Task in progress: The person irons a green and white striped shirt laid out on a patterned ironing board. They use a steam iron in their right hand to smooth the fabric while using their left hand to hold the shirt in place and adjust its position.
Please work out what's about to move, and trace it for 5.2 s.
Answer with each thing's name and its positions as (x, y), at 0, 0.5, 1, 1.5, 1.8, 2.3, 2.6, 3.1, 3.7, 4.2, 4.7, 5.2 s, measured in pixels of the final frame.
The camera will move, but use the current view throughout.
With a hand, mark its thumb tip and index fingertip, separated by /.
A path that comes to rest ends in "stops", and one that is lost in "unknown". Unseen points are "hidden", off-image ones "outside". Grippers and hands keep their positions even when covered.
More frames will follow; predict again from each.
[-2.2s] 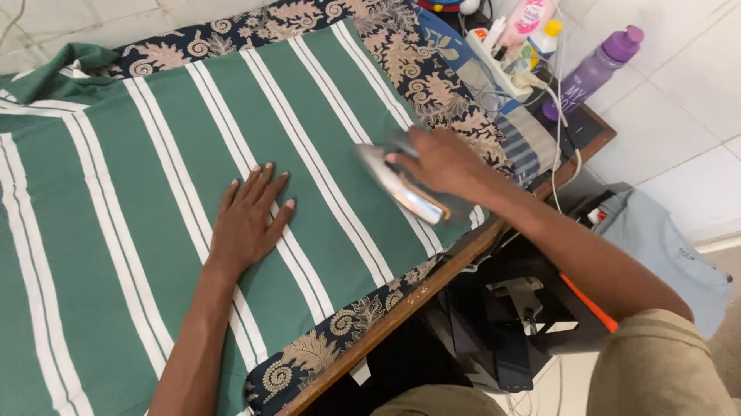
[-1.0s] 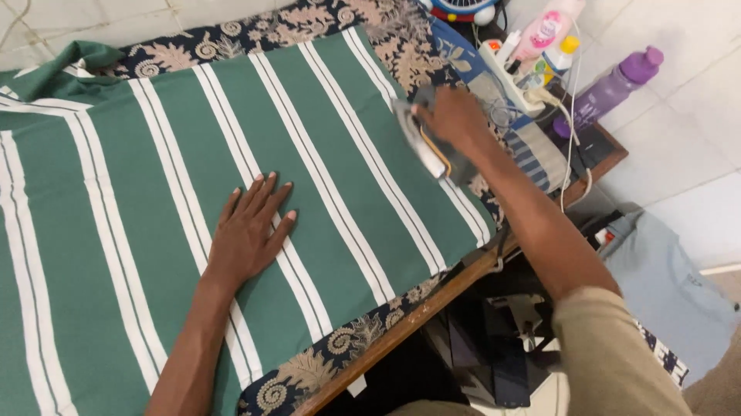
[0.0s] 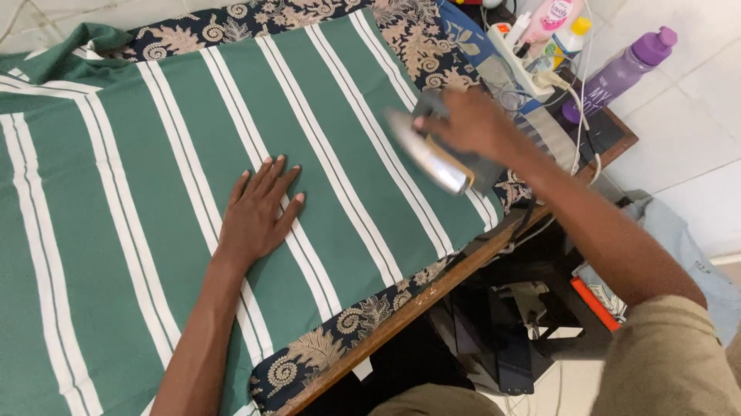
grey steam iron: (440, 153) (400, 99) (413, 98) (416, 114) (398, 103) (393, 100) (391, 113) (419, 89) (397, 83) (384, 71) (378, 58) (377, 54)
left hand: (302, 197)/(298, 173) (298, 202)/(296, 169) (301, 201)/(299, 168) (306, 198)/(302, 173) (302, 199)/(300, 167) (301, 199)/(299, 167) (300, 199)/(298, 166) (306, 195)/(307, 171) (367, 149)/(363, 118) (374, 152)/(368, 126) (370, 155)/(366, 119) (370, 155)/(365, 119)
right hand: (412, 121)/(433, 113) (383, 74)/(398, 75) (399, 70)/(401, 65) (397, 89)/(419, 83) (376, 84)/(396, 78) (370, 84)/(399, 77) (372, 93)/(377, 89) (402, 60)/(424, 58) (378, 67)/(396, 59) (363, 45)/(385, 36) (361, 39)/(375, 39) (354, 37)/(380, 36)

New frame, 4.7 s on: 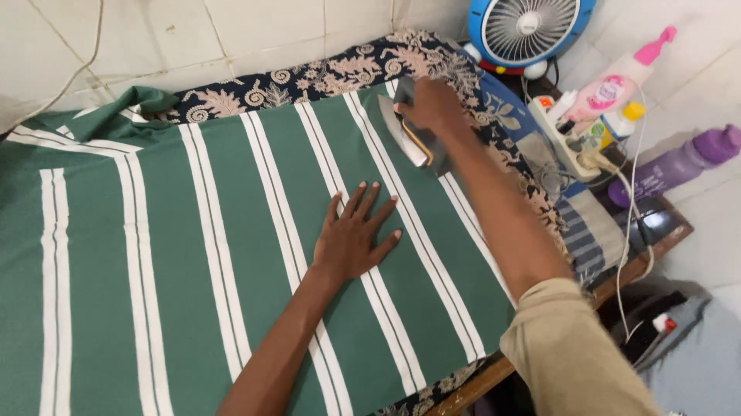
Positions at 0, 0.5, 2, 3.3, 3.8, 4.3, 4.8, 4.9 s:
grey steam iron: (412, 128) (412, 125) (426, 110) (475, 258) (427, 246) (413, 246) (388, 289) (364, 273)
green and white striped shirt: (229, 261) (229, 261) (229, 261) (229, 261) (229, 261) (229, 261) (259, 268) (257, 264)
left hand: (397, 235)/(395, 196) (397, 234)/(395, 195) (401, 233)/(399, 196) (303, 282)/(293, 244) outside outside outside outside
right hand: (397, 110)/(411, 111) (391, 107)/(417, 109) (409, 83)/(438, 73) (442, 263)/(482, 240) (399, 238)/(407, 227) (384, 234)/(422, 226) (358, 302)/(381, 250) (332, 281)/(362, 242)

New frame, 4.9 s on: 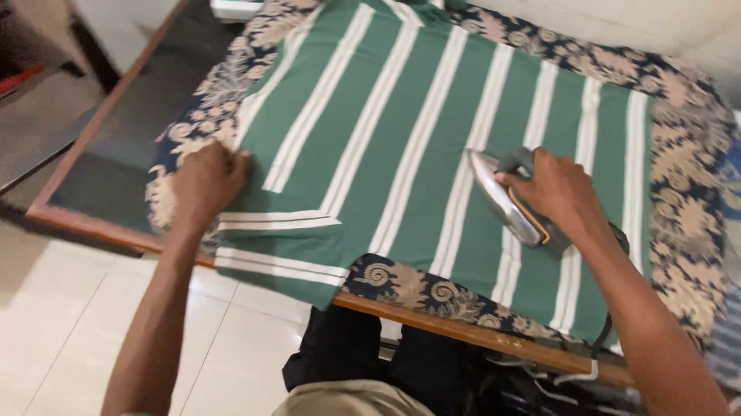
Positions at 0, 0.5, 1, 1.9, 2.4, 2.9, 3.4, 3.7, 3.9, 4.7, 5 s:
grey steam iron: (518, 199) (471, 225) (456, 145) (425, 166) (398, 141) (352, 166) (313, 116) (309, 117) (300, 124) (290, 105) (294, 101)
green and white striped shirt: (423, 156) (437, 138) (431, 135) (430, 150) stops
left hand: (243, 158)/(226, 168) (243, 162)/(231, 140) (237, 159)/(246, 149) (233, 158)/(239, 149) stops
right hand: (494, 184)/(531, 179) (452, 221)/(474, 201) (435, 123)/(475, 132) (399, 154)/(431, 144) (368, 134)/(404, 121) (333, 162)/(364, 141) (284, 114)/(316, 99) (287, 111)/(319, 91) (276, 125)/(304, 104) (267, 100)/(298, 83) (280, 90)/(299, 80)

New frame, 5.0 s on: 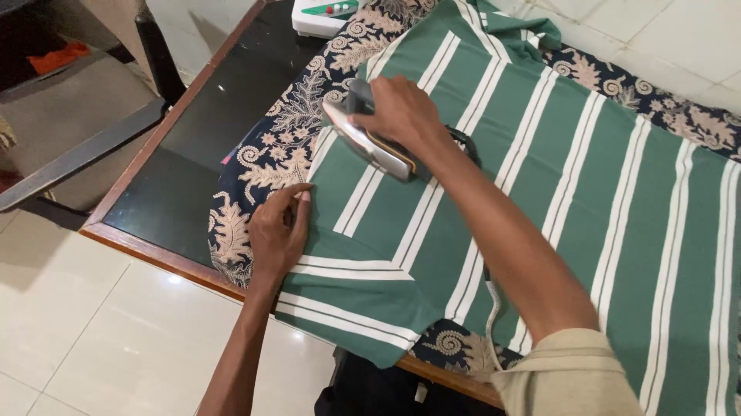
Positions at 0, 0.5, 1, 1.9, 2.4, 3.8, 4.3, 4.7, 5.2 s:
grey steam iron: (370, 136) (449, 217) (444, 164) (438, 166) (455, 170) (468, 159) (468, 160) (476, 163) (476, 165)
white table fan: (324, 15) (324, 15) (324, 15) (324, 15) (324, 15) outside outside outside (329, 0)
left hand: (305, 197)/(308, 186) (300, 194)/(304, 183) (299, 196)/(304, 187) (328, 164)/(337, 141) (333, 154)/(342, 144) (330, 20)/(293, 7) (322, 11)/(281, 2) (346, 24)/(283, 5) (359, 33)/(284, 4)
right hand: (358, 123)/(381, 115) (436, 216)/(453, 187) (415, 152)/(452, 140) (419, 160)/(448, 142) (439, 159)/(467, 140) (456, 148)/(479, 123) (454, 151)/(476, 128) (457, 153)/(476, 142) (459, 158)/(489, 139)

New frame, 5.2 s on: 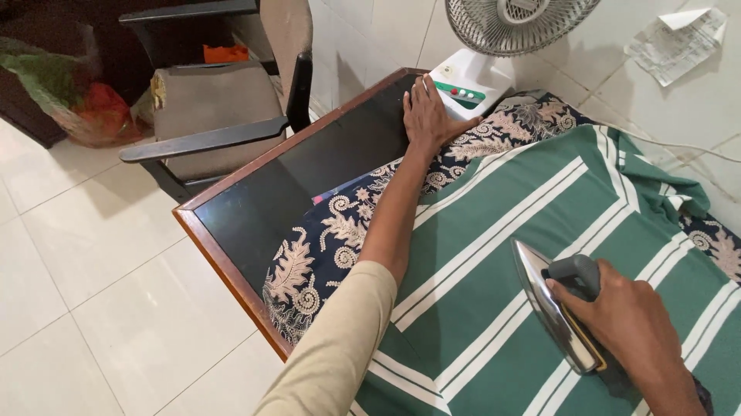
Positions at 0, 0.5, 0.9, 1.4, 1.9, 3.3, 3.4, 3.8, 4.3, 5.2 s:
grey steam iron: (565, 304) (572, 301) (553, 347) (556, 320) (527, 347) (493, 224) (498, 216) (489, 242) (491, 208) (469, 217)
left hand: (483, 122)/(424, 75) (466, 121)/(434, 84) (465, 226)/(461, 189) (455, 224)/(456, 193) (435, 212)/(437, 183) (415, 204)/(416, 202) (415, 204)/(416, 201) (413, 206)/(412, 192) (416, 213)/(424, 202) (418, 209)/(418, 187)
right hand: (549, 288)/(589, 280) (556, 272)/(604, 288) (533, 332)/(563, 318) (543, 288)/(583, 294) (509, 333)/(551, 308) (471, 210)/(522, 211) (477, 194)/(492, 193) (470, 227)/(499, 215) (478, 184)/(512, 182) (448, 205)/(486, 198)

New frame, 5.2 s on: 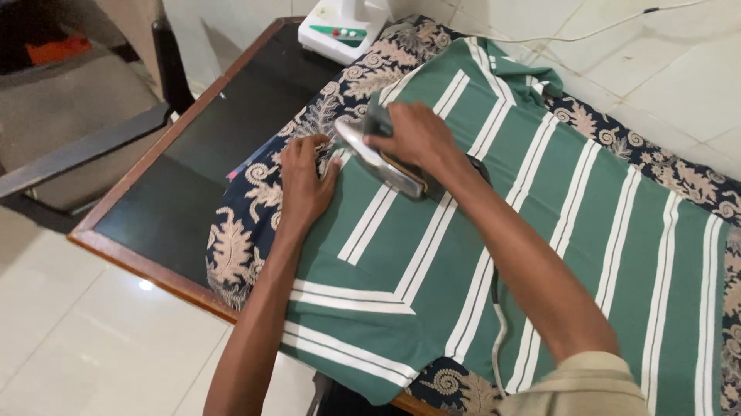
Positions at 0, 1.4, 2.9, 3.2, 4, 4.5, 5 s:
grey steam iron: (382, 154) (412, 189) (396, 156) (399, 194) (376, 168) (415, 209) (450, 195)
left hand: (335, 160)/(328, 139) (329, 160)/(337, 150) (330, 156)/(327, 143) (309, 151)/(315, 138) (285, 140)/(296, 130) (341, 153)/(351, 152) (355, 123)/(351, 112)
right hand: (361, 148)/(392, 131) (390, 181)/(423, 169) (371, 136)/(401, 130) (379, 180)/(414, 170) (359, 155)/(390, 144) (397, 204)/(423, 187) (430, 188)/(461, 169)

